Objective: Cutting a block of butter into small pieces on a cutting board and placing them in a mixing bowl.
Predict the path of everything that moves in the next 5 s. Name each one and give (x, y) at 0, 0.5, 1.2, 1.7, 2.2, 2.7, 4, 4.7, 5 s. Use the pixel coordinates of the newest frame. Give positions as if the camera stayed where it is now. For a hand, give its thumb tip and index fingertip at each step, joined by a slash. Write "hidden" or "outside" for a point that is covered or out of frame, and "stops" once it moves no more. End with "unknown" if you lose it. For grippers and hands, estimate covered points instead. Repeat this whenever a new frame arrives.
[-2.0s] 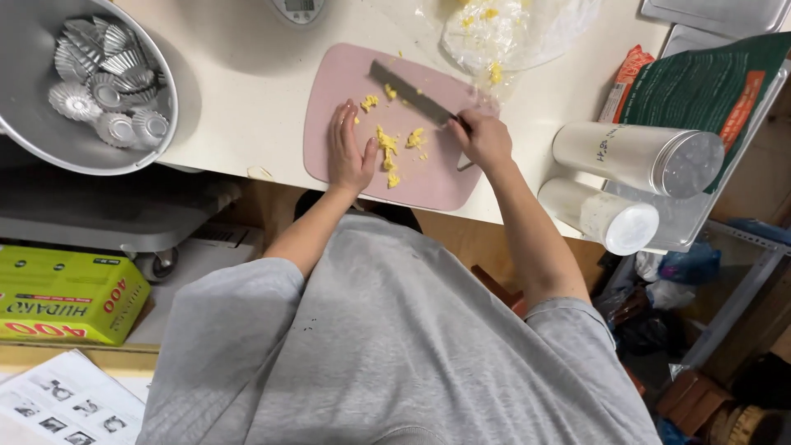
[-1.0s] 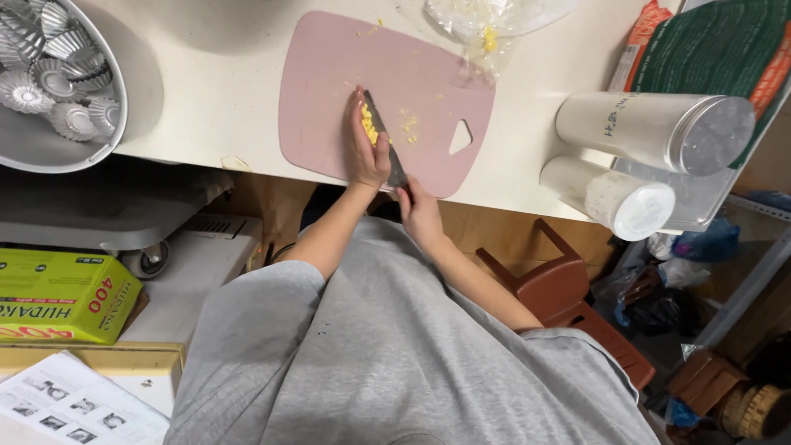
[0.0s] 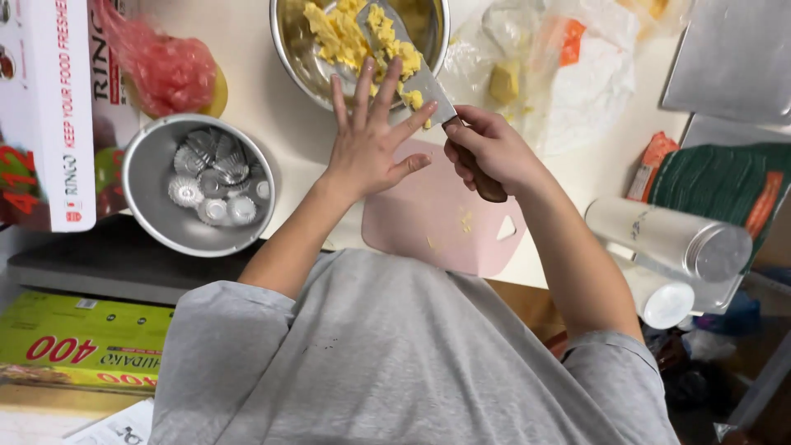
wooden-handled kitchen knife: (430, 96) (426, 78) (479, 106) (446, 130) (418, 91) (415, 116) (421, 96) (406, 109) (427, 113)
bunch of chopped yellow butter pieces: (398, 52) (366, 35) (373, 59) hidden hidden hidden hidden hidden hidden
left hand: (433, 158)/(436, 108) (395, 82)/(388, 29) (347, 22)/(347, 22) (361, 63)/(351, 50) (405, 142)/(411, 92) unknown
right hand: (450, 127)/(439, 123) (450, 99)/(443, 106) (489, 152)/(480, 138) (451, 177)/(445, 158) (425, 142)/(418, 106) (435, 164)/(424, 132) (445, 160)/(442, 123) (439, 170)/(437, 133) (461, 178)/(463, 141)

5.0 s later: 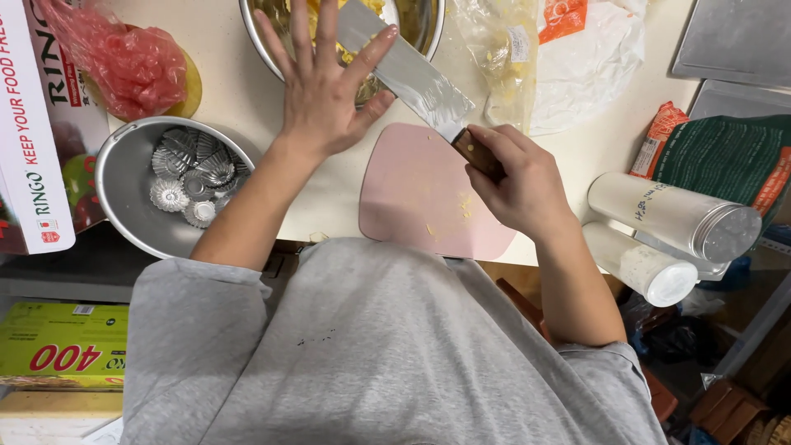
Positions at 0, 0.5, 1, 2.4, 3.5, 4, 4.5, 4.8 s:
wooden-handled kitchen knife: (433, 99) (470, 98) (407, 120) (441, 88) (397, 105) (406, 104) (423, 112) (505, 147)
left hand: (394, 95)/(391, 35) (352, 28)/outside outside (340, 32)/(343, 3) outside outside/(349, 10) (369, 32)/(368, 14) (358, 98)/(356, 58)
right hand: (471, 171)/(473, 130) (492, 186)/(499, 148) (443, 175)/(433, 139) (462, 161)/(459, 124) (434, 158)/(423, 130) (431, 156)/(424, 128) (448, 166)/(445, 135) (513, 212)/(518, 192)

